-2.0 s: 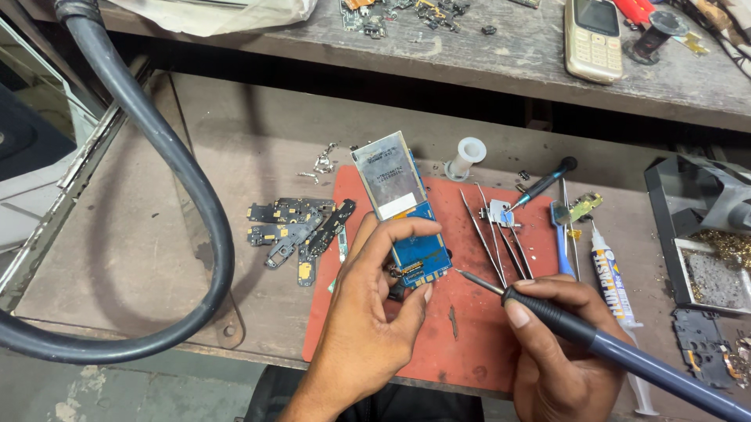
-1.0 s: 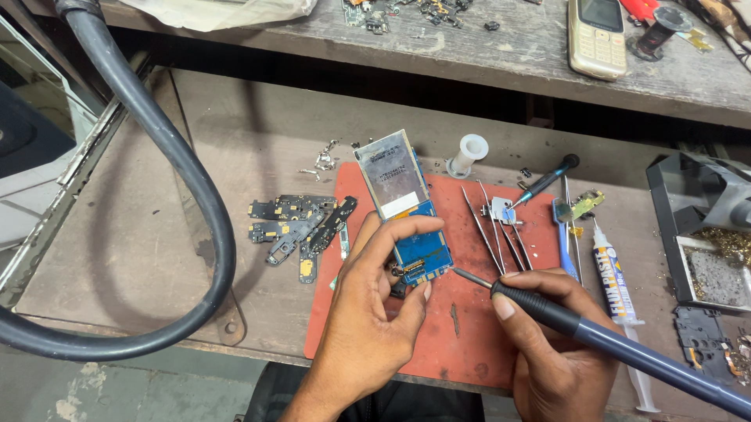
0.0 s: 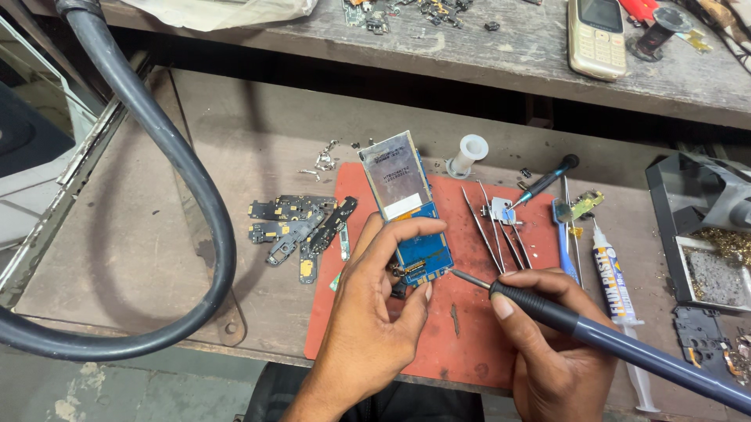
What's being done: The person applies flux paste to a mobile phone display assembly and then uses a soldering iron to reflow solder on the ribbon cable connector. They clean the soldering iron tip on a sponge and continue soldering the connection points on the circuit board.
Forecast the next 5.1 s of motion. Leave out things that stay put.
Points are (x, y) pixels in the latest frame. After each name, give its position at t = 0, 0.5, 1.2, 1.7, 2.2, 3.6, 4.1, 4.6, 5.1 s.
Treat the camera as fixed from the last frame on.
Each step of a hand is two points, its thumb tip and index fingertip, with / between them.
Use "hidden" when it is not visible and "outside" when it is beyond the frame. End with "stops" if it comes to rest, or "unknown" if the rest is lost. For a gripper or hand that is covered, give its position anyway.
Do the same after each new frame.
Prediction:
blue soldering iron with black grip: (589, 332) (588, 331) (588, 329) (593, 317) (595, 313) (587, 331) stops
right hand: (499, 304)/(511, 282) (499, 303)/(512, 279) (499, 301)/(510, 277) (506, 288)/(511, 278) (511, 285)/(513, 279) (503, 302)/(519, 282) stops

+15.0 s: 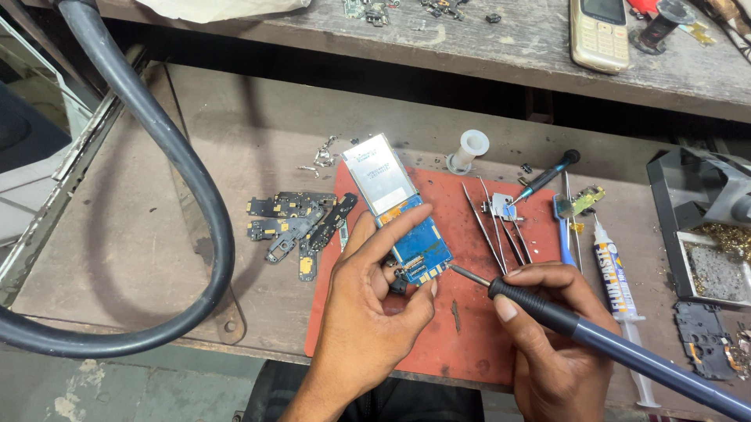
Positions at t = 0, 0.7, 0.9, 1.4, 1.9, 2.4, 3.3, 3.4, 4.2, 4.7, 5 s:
blue soldering iron with black grip: (586, 333) (586, 332) (587, 329) (594, 319) (598, 320) (594, 325) (588, 336) (589, 336) (584, 338) stops
right hand: (503, 305)/(517, 282) (502, 303)/(516, 280) (504, 300)/(516, 280) (512, 290)/(521, 276) (517, 292)/(524, 278) (510, 297)/(522, 277) (505, 305)/(522, 279) stops

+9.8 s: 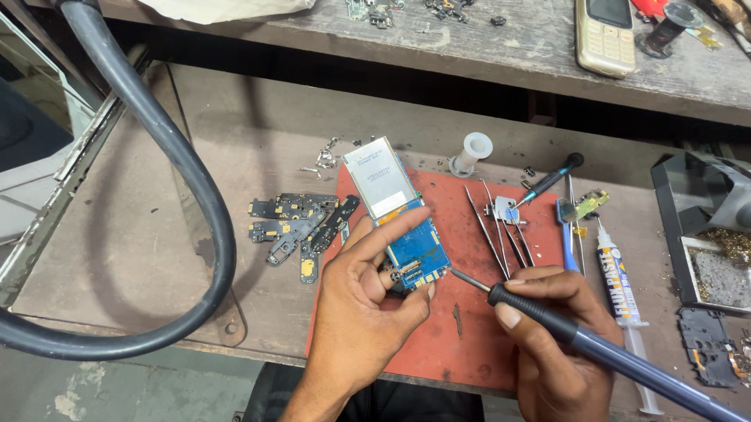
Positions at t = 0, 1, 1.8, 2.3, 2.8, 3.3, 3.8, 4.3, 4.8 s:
blue phone circuit board with attached display: (397, 211) (397, 211) (399, 211) (404, 210) (408, 212) stops
left hand: (430, 290)/(426, 211) (431, 290)/(427, 212) (431, 292)/(432, 210) (429, 292)/(436, 214) (428, 294)/(440, 218) stops
right hand: (508, 315)/(520, 296) (505, 314)/(515, 288) (505, 315)/(514, 290) (501, 314)/(508, 292) stops

